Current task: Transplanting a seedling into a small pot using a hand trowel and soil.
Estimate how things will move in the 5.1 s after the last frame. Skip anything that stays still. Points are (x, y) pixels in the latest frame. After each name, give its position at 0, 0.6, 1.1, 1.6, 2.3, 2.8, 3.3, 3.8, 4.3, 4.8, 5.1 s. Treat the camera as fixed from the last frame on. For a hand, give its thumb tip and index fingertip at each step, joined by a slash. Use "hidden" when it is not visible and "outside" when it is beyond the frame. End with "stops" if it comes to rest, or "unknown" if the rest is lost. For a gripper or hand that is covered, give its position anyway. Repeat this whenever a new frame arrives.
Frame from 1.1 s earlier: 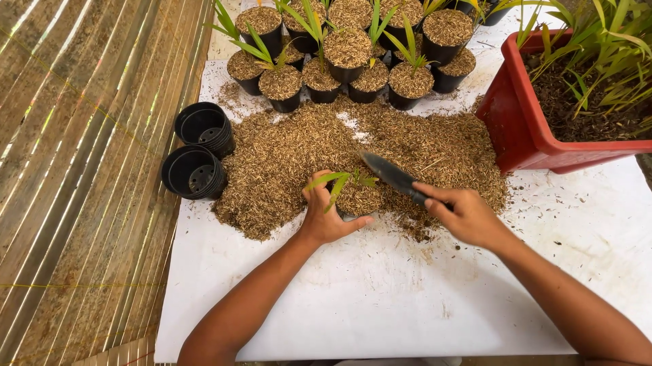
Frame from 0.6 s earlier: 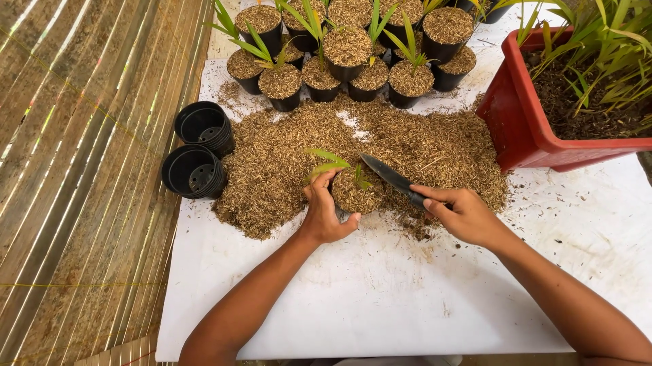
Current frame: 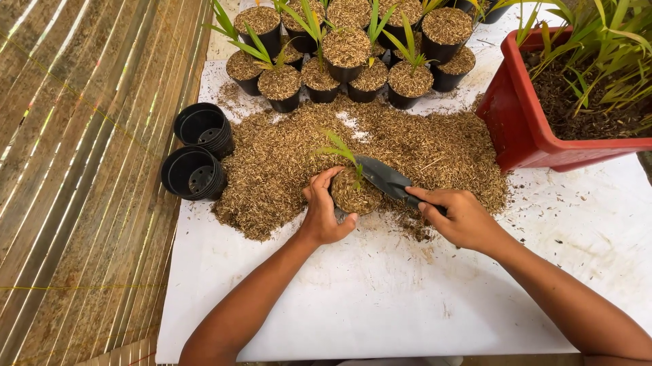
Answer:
dark metal hand trowel: (397, 186) (395, 184) (394, 182) (392, 183) (400, 153) (403, 172) stops
small black pot with seedling: (354, 193) (354, 193) (355, 193) (356, 193) (358, 193) (358, 193) (357, 192) (337, 166) (316, 123) (300, 72) (297, 58)
left hand: (359, 216)/(336, 174) (354, 215)/(335, 172) (355, 215)/(334, 172) (357, 216)/(334, 173) (372, 222)/(335, 174) (370, 219)/(338, 174) (367, 218)/(337, 176) (351, 189)/(313, 146) (332, 146)/(290, 109) (318, 92)/(272, 56) (317, 74)/(271, 43)
right hand: (423, 204)/(412, 196) (421, 202)/(409, 192) (419, 199)/(408, 189) (419, 195)/(405, 184) (418, 183)/(410, 166) (411, 190)/(418, 186) (446, 170)/(445, 159) stops

